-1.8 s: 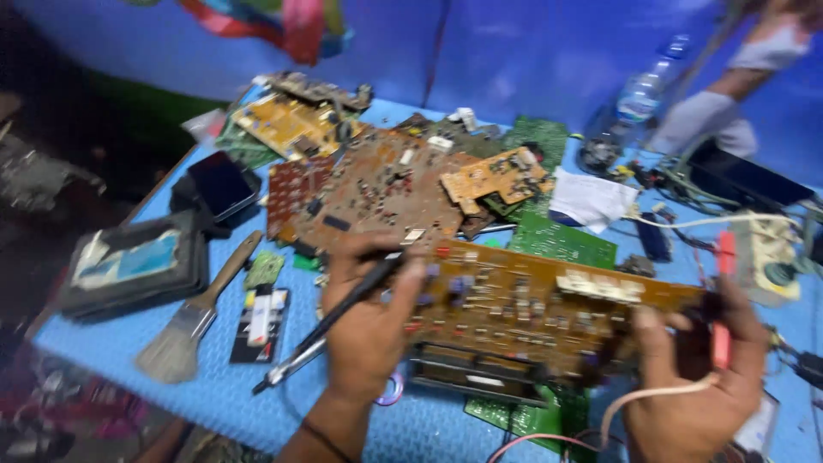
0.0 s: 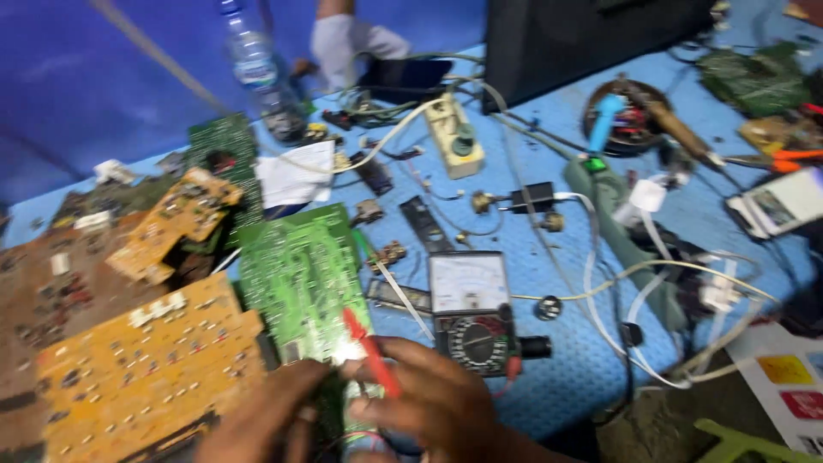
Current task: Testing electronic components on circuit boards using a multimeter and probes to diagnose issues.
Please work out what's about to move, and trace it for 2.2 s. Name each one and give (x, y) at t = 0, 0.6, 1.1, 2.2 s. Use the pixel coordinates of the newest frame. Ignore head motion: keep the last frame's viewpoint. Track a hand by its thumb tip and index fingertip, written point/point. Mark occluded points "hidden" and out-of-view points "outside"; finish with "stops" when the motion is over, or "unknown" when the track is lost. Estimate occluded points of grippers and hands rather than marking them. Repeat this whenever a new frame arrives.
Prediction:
long green circuit board: (309, 302) (316, 276) (321, 285) (313, 274)
red test probe: (370, 352) (515, 277) (491, 283) (492, 276)
left hand: (298, 410)/(319, 369) (387, 370)/(362, 307) (391, 336)/(349, 273) (360, 323)/(342, 284)
right hand: (359, 449)/(353, 412) (513, 331)/(488, 315) (487, 338)/(476, 323) (483, 331)/(480, 315)

